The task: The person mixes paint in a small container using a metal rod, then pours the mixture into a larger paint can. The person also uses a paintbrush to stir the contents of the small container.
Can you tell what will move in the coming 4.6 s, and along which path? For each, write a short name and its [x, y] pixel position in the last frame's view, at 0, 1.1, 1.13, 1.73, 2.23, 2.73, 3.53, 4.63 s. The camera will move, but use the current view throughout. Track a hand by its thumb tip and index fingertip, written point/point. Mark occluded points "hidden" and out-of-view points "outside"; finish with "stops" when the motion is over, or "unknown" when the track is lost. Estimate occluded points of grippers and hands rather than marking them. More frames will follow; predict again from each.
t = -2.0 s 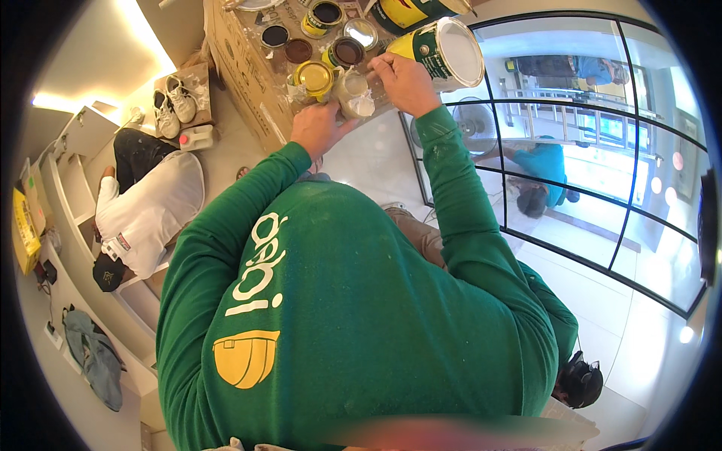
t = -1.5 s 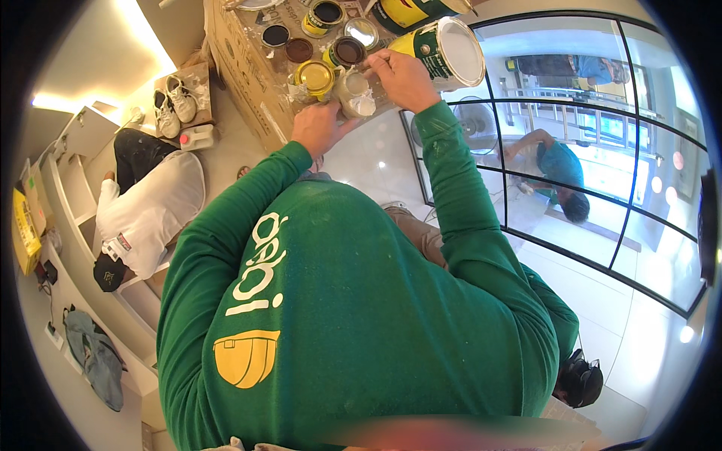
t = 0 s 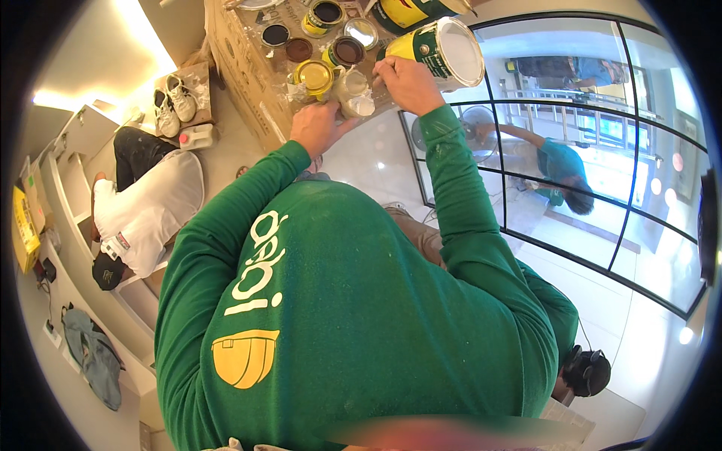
thin metal stirring rod: [371, 79] [363, 81] [365, 76] [368, 82] [367, 82] [365, 86] [363, 78] [355, 76]

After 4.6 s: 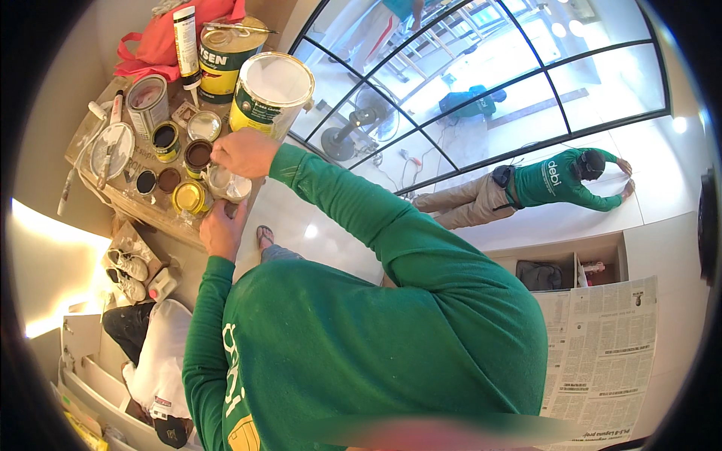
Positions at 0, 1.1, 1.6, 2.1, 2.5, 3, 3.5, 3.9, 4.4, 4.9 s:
thin metal stirring rod: [217, 169] [219, 168] [231, 171] [231, 173] [226, 162] [227, 162] [228, 162] [227, 159] [214, 177] [211, 180]
left hand: [243, 202]/[229, 208] [245, 204]/[227, 207] [248, 202]/[230, 207] [248, 202]/[232, 207] [248, 202]/[231, 208] [249, 202]/[232, 207] [248, 202]/[232, 209] [247, 204]/[231, 210] [220, 185]/[212, 178] [223, 174]/[218, 167]
right hand: [216, 161]/[224, 163] [217, 162]/[224, 160] [220, 157]/[227, 157] [223, 155]/[231, 155] [230, 137]/[235, 140] [231, 135]/[236, 137] [230, 138]/[236, 141] [231, 140]/[237, 143] [219, 156]/[225, 158] [209, 165]/[210, 150]

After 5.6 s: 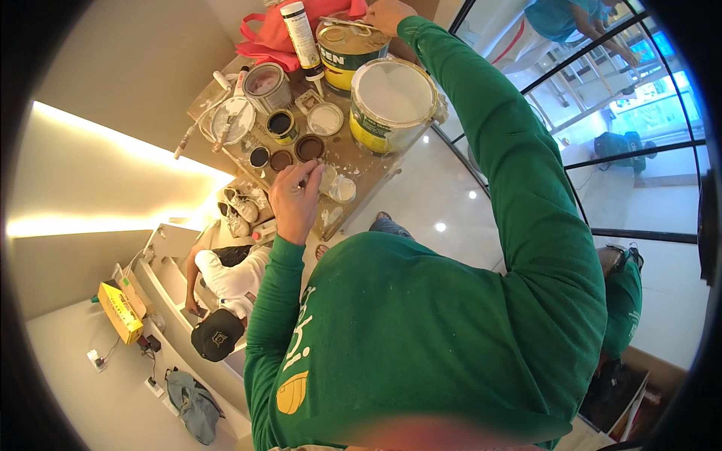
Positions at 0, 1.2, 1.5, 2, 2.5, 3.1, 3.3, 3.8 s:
thin metal stirring rod: [310, 178] [296, 156] [301, 155] [309, 158] [308, 160] [305, 160] [302, 159] [299, 161]
small dark-handled paintbrush: [350, 23] [351, 140] [352, 187] [340, 186] [339, 185] [345, 186] [345, 186] [356, 173]
left hand: [319, 169]/[314, 164] [298, 161]/[296, 157] [297, 151]/[294, 146] [297, 149]/[294, 149] [295, 149]/[293, 150] [287, 146]/[288, 150] [283, 145]/[283, 145] [283, 149]/[281, 146]

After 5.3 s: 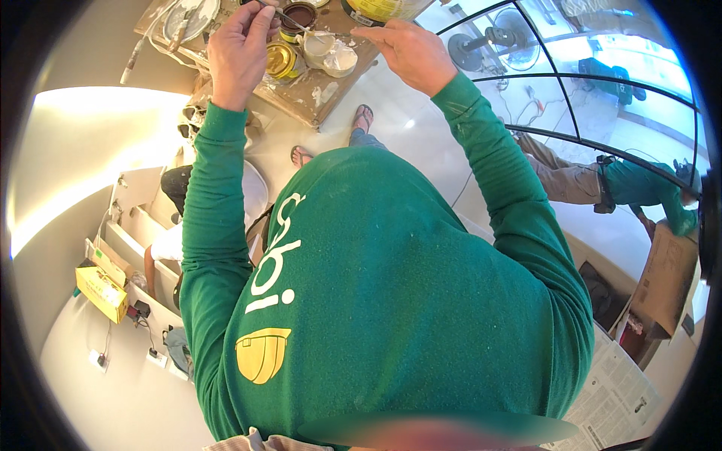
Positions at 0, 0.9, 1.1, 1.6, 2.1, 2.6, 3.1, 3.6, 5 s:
thin metal stirring rod: [287, 19] [276, 24] [275, 22] [275, 21] [267, 21] [251, 38] [221, 58] [226, 64] [260, 37]
small dark-handled paintbrush: [347, 34] [359, 34] [345, 28] [352, 43] [378, 39] [471, 31] outside hidden hidden
left hand: [266, 10]/[272, 12] [258, 16]/[266, 11] [254, 15]/[265, 10] [251, 12]/[261, 18] [254, 20]/[259, 16] [218, 36]/[227, 31] [209, 63]/[213, 56] [216, 72]/[221, 64] [243, 40]/[252, 37]
right hand: [377, 42]/[355, 30] [395, 42]/[373, 30] [380, 39]/[353, 24] [387, 52]/[363, 38] [405, 47]/[386, 38] [480, 51]/[474, 39] outside unknown

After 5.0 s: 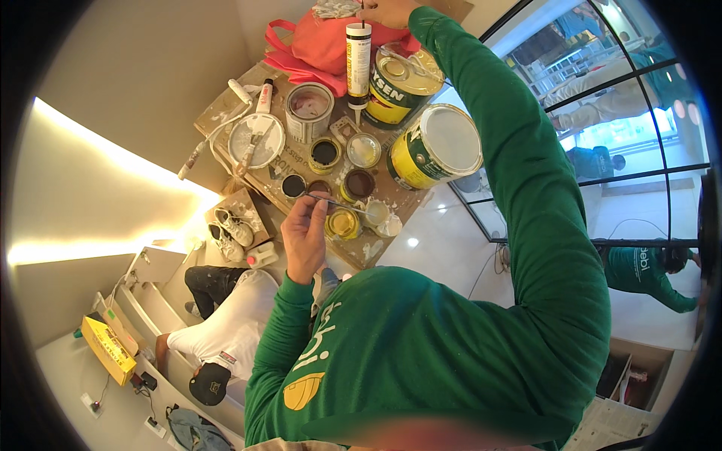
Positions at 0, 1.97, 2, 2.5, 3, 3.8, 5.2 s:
thin metal stirring rod: [336, 203] [337, 196] [338, 198] [319, 186] [290, 174] [408, 52] hidden
crumpled paint-stained rag: [335, 8] [335, 8] [335, 8] [335, 8] [335, 8] [335, 8] [260, 27]
left hand: [323, 203]/[328, 200] [332, 203]/[334, 199] [332, 202]/[335, 198] [291, 185]/[295, 186] [258, 181]/[263, 182] [336, 43]/[335, 26] [246, 44]/[260, 36]
right hand: [355, 10]/outside [354, 8]/[353, 4] [354, 8]/[355, 5] [357, 10]/[358, 4] [365, 10]/outside [406, 42]/[392, 59] [276, 78]/[274, 69]

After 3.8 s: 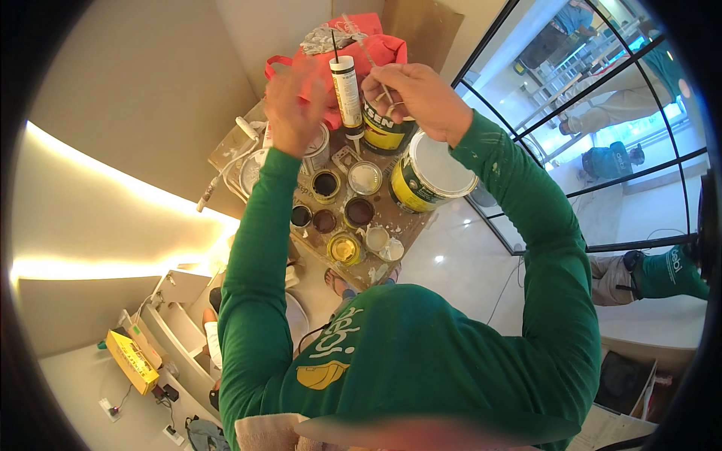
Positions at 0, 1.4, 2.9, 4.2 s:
thin metal stirring rod: [381, 83] hidden [526, 102] [401, 113]
crumpled paint-stained rag: [324, 39] [243, 79] [524, 62] [364, 35]
left hand: [318, 82]/[314, 66] [237, 93]/[249, 84] [499, 46]/[502, 52] [372, 2]/outside
right hand: [376, 74]/[367, 92] [269, 121]/[267, 112] [527, 111]/[516, 125] [410, 118]/[410, 122]

